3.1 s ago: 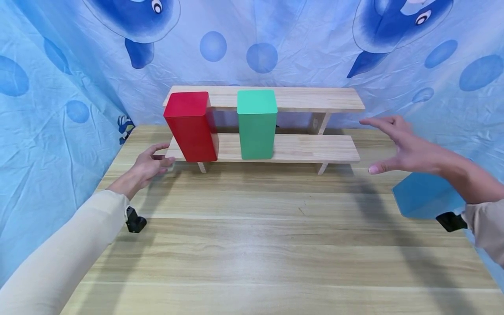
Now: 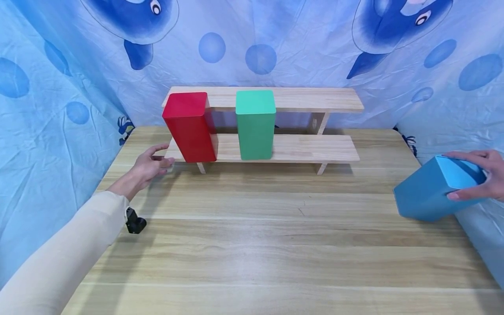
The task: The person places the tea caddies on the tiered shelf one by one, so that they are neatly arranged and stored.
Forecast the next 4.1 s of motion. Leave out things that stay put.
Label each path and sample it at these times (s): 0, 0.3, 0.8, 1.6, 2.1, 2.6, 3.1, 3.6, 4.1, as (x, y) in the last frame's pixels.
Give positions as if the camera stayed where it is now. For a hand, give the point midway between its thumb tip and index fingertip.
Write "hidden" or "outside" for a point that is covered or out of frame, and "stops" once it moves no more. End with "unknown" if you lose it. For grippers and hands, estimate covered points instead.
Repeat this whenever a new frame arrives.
blue tea caddy: (438, 188) (435, 189) (425, 182) (416, 172) (407, 161) (398, 143) (375, 130) (349, 125) hidden
right hand: (448, 172) (447, 172) (436, 166) (425, 157) (417, 146) (411, 122) (384, 107) (353, 101) unknown

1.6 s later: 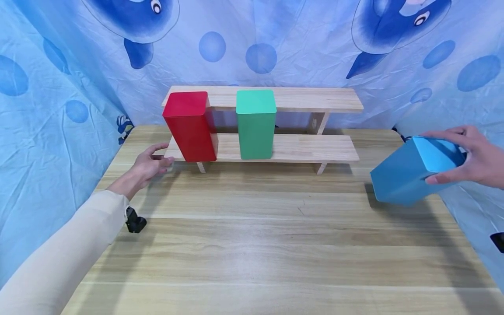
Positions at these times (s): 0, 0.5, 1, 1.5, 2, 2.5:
blue tea caddy: (416, 171) (407, 160) (399, 142) (375, 130) (350, 124) hidden
right hand: (424, 156) (416, 146) (410, 121) (383, 106) (353, 100) unknown

